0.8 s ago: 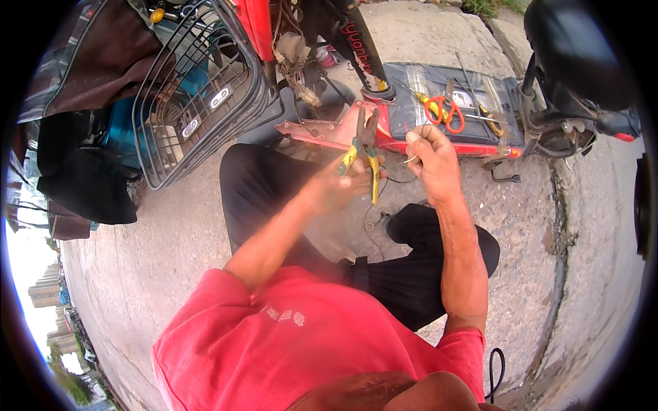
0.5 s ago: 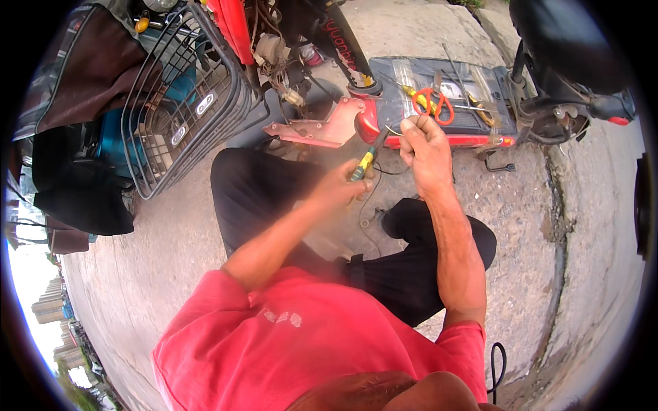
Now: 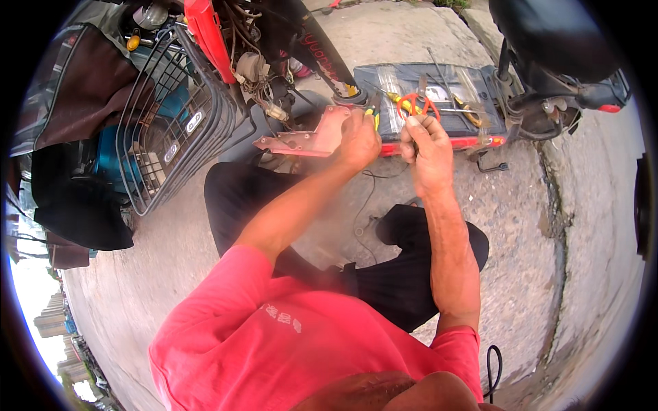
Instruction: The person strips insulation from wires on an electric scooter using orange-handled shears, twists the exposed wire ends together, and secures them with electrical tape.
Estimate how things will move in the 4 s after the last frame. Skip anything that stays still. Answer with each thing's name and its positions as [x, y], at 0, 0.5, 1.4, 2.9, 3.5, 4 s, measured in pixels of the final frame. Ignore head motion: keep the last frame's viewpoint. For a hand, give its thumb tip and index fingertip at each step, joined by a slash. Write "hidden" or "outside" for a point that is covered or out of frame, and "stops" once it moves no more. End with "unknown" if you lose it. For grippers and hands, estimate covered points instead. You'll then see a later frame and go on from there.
orange-handled shears: [419, 103] [427, 106] [386, 120] [353, 166] [343, 160] [336, 169]
thin wire with yellow end: [404, 116] [389, 122] [407, 119] [380, 143] [377, 153] [371, 160]
left hand: [376, 132]/[371, 120] [423, 123]/[414, 104] [387, 133]/[392, 122] [346, 197]/[359, 165] [327, 196]/[344, 156] [330, 182]/[339, 161]
right hand: [411, 120]/[409, 124] [396, 126]/[393, 128] [417, 121]/[413, 119] [388, 140]/[386, 144] [390, 139]/[379, 150] [377, 161]/[380, 165]

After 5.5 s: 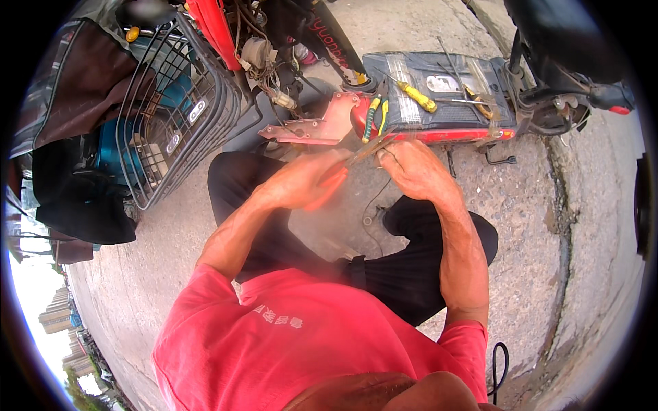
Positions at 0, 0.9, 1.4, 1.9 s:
orange-handled shears: [347, 162] [413, 86] [435, 86] [449, 90]
thin wire with yellow end: [382, 150] [409, 121] [435, 106] [424, 98]
left hand: [339, 178]/[347, 156] [417, 113]/[404, 88] [435, 107]/[426, 99] [411, 99]/[412, 93]
right hand: [384, 156]/[389, 158] [421, 124]/[402, 118] [448, 107]/[433, 98] [441, 106]/[429, 93]

